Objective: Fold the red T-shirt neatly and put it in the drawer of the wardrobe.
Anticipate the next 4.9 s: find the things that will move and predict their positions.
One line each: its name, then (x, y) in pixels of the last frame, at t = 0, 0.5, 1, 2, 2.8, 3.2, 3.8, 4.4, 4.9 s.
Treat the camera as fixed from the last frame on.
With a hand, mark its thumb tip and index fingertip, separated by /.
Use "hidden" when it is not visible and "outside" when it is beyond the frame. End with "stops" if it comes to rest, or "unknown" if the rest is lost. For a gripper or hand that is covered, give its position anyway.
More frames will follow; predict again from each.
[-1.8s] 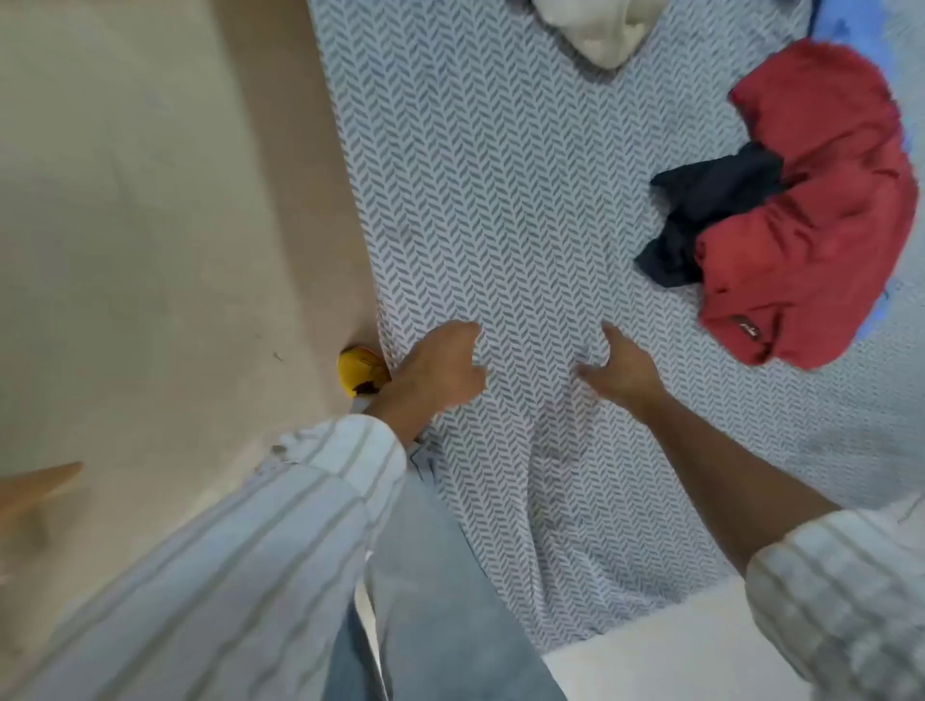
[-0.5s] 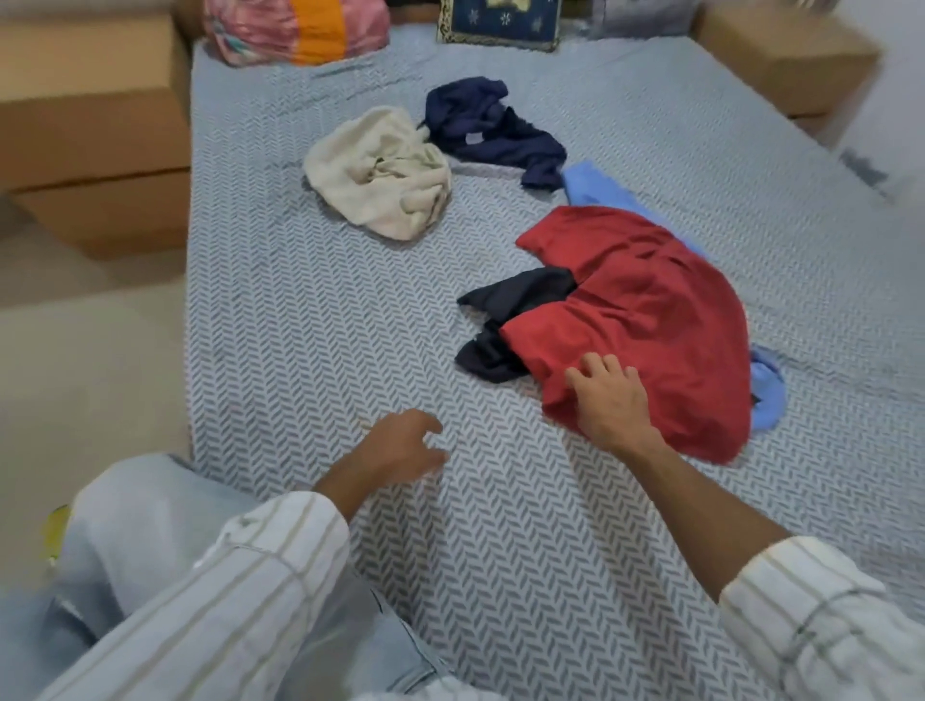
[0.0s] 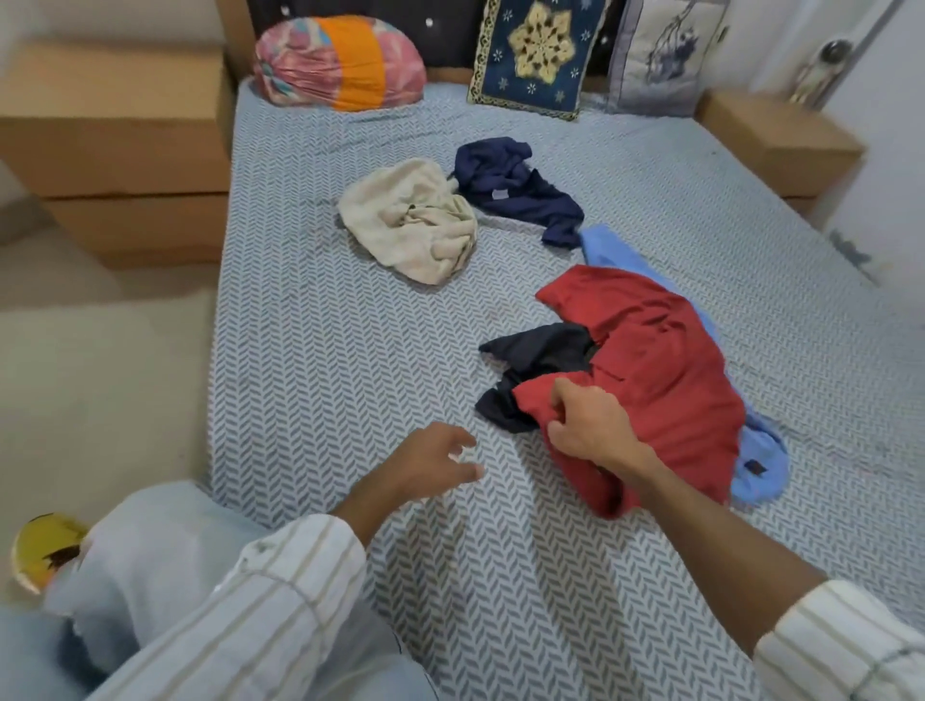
red polo T-shirt: (647, 379) (448, 337) (348, 279) (427, 230) (346, 260) (354, 289) (371, 282) (397, 68) (401, 396)
left hand: (486, 470)/(473, 438) (359, 237)/(355, 251) (294, 89)/(288, 13) outside outside outside (193, 109)/(210, 98) outside (234, 518)/(297, 501)
right hand: (555, 417)/(555, 403) (499, 211)/(459, 174) outside outside outside (543, 153)/(568, 131) (524, 123)/(501, 117) outside (583, 482)/(546, 460)

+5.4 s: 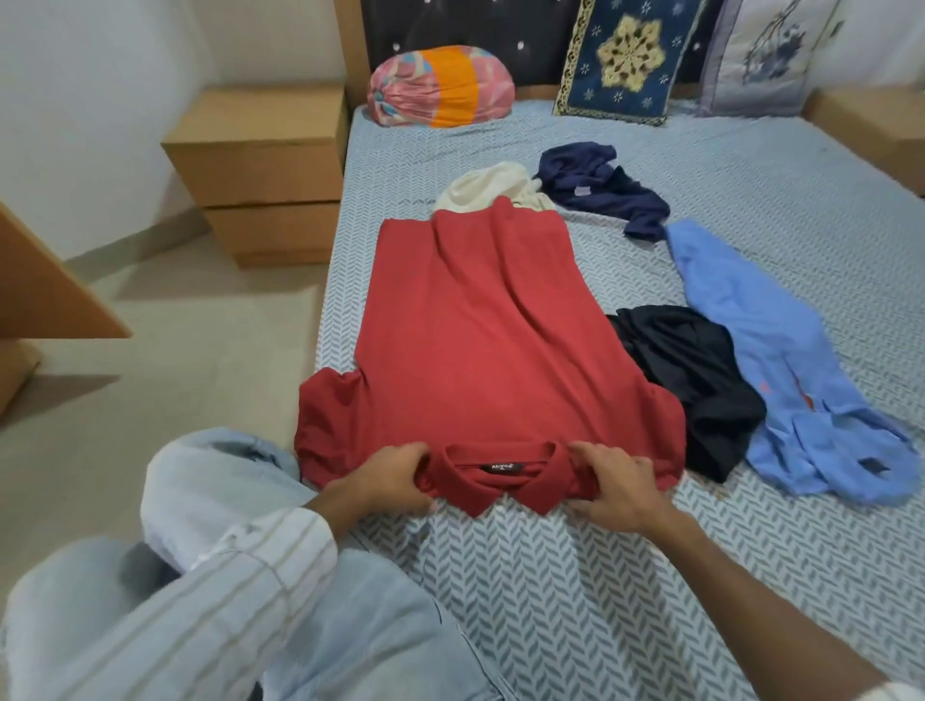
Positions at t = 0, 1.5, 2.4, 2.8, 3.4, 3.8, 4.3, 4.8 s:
red polo T-shirt: (484, 354) (511, 381) (509, 380) (548, 380) (541, 370) (564, 362) (573, 371) (525, 394)
left hand: (432, 509)/(427, 475) (609, 545)/(610, 544) (592, 400)/(592, 401) (586, 282)/(579, 276) (557, 249)/(565, 262) (600, 222)/(609, 223) (588, 232)/(595, 228) (529, 363)/(529, 339)
right hand: (570, 507)/(567, 447) (729, 398)/(746, 409) (651, 394)/(670, 402) (659, 389)/(673, 402) (656, 389)/(671, 401) (661, 386)/(671, 400) (671, 398)/(681, 405) (657, 394)/(675, 409)

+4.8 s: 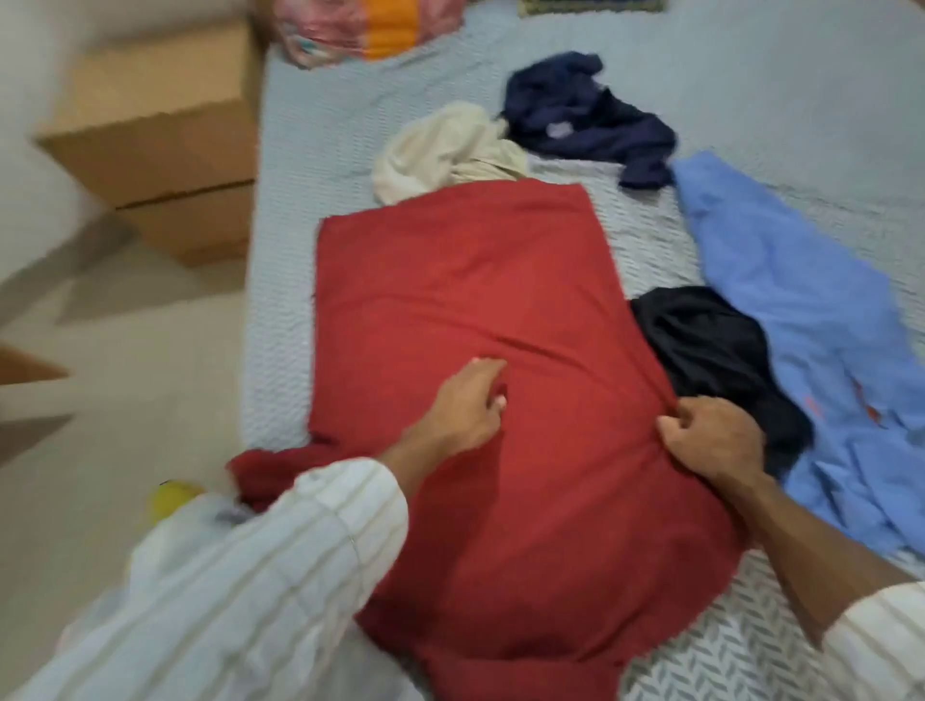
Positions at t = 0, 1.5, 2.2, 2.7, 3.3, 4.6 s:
red polo T-shirt: (499, 426) (435, 478) (426, 402) (411, 393) (403, 404) (466, 425)
left hand: (494, 400)/(494, 362) (297, 590)/(294, 585) (316, 432)/(300, 430) (301, 425)/(295, 431) (285, 461)/(263, 459) (338, 410)/(337, 425)
right hand: (664, 419)/(688, 436) (326, 576)/(326, 585) (306, 279)/(322, 280) (317, 219)/(328, 209) (301, 319)/(308, 304) (475, 490)/(473, 487)

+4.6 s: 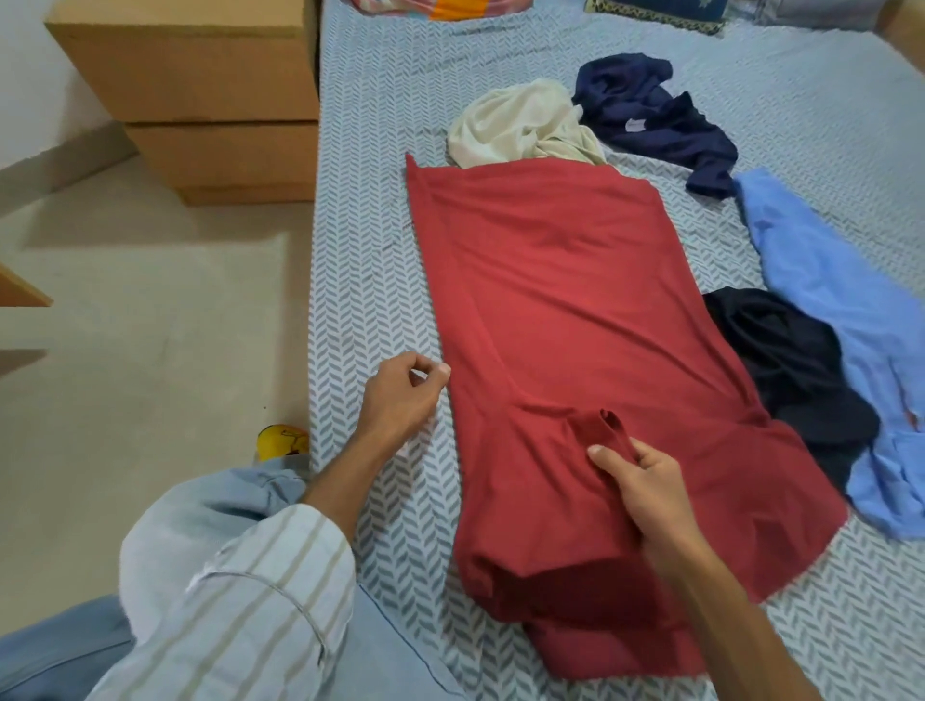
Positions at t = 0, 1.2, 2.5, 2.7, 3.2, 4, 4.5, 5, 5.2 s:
red polo T-shirt: (585, 390) (614, 394) (612, 341) (618, 348) (616, 375) (630, 402) (637, 418) (636, 418) (632, 412)
left hand: (445, 363)/(440, 379) (472, 363)/(458, 372) (527, 159)/(533, 176) (526, 182)/(538, 189) (500, 343)/(492, 306) (558, 544)/(524, 537) (560, 634)/(519, 590) (527, 646)/(518, 619) (532, 653)/(521, 624)
right hand: (586, 456)/(583, 452) (521, 383)/(541, 386) (546, 392)/(556, 396) (546, 392)/(554, 396) (561, 372)/(569, 382) (595, 455)/(602, 430) (639, 480)/(643, 457) (700, 461)/(704, 441) (694, 487)/(710, 473)

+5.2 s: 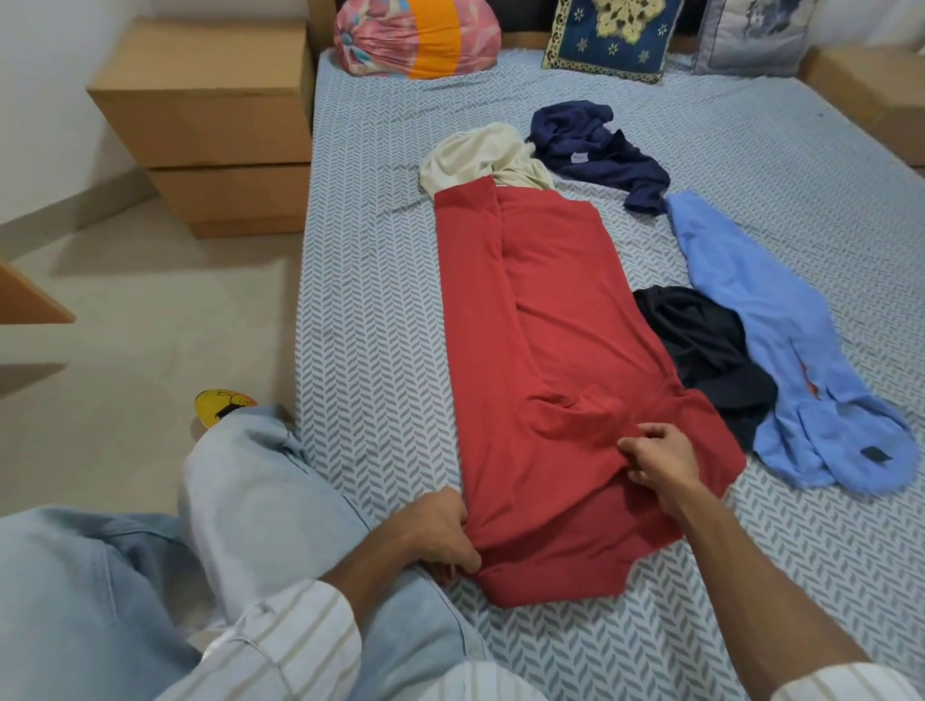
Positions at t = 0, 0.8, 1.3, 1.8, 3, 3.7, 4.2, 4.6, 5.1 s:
red polo T-shirt: (559, 379) (560, 380) (557, 379) (557, 377) (559, 375) (553, 370) (565, 375) (545, 354) (536, 338)
left hand: (470, 568)/(463, 548) (489, 561)/(461, 566) (472, 505)/(462, 516) (478, 593)/(457, 579) (508, 512)/(462, 562) (502, 539)/(467, 558) (498, 393)/(498, 395) (522, 379)/(512, 381) (521, 379)/(513, 382)
right hand: (620, 445)/(636, 435) (482, 599)/(494, 568) (475, 587)/(478, 580) (535, 518)/(553, 518) (584, 387)/(593, 381) (596, 386)/(607, 362) (529, 347)/(530, 344) (493, 285)/(502, 283) (485, 203)/(486, 197)

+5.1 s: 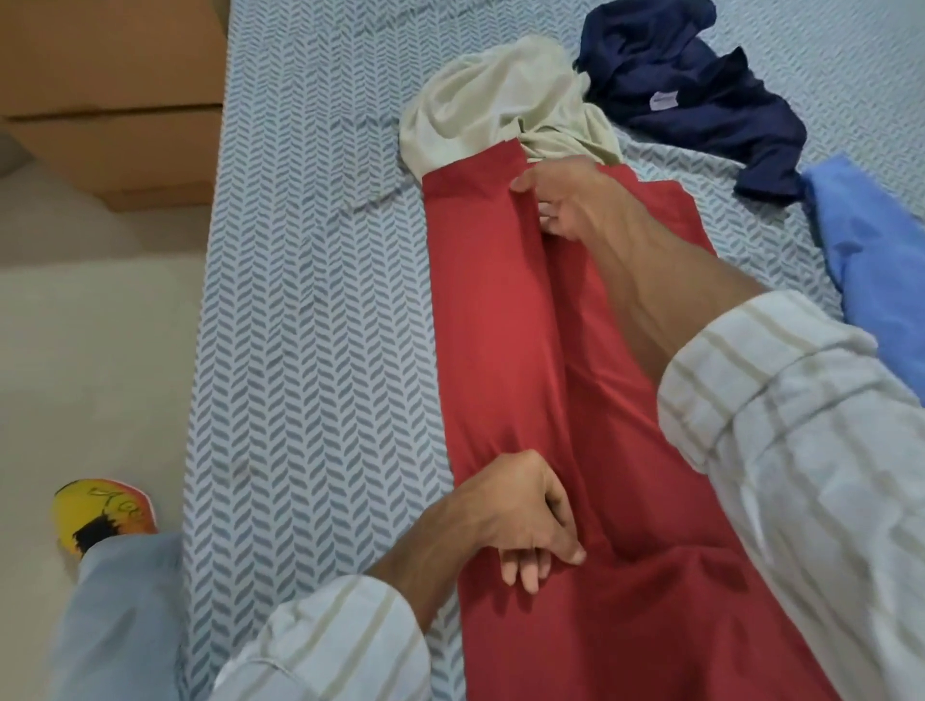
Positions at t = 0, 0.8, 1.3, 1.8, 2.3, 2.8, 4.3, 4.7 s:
red polo T-shirt: (600, 463) (628, 495) (636, 499) (637, 522) (632, 524) (630, 542) (635, 548) (684, 626)
left hand: (577, 558)/(560, 551) (587, 562)/(570, 553) (574, 601)/(586, 550) (626, 655)/(624, 563) (620, 638)/(615, 553) outside outside outside
right hand: (511, 195)/(512, 180) (819, 465)/(821, 451) (811, 535)/(855, 541) (832, 555)/(845, 564) (801, 670)/(807, 597) outside outside outside

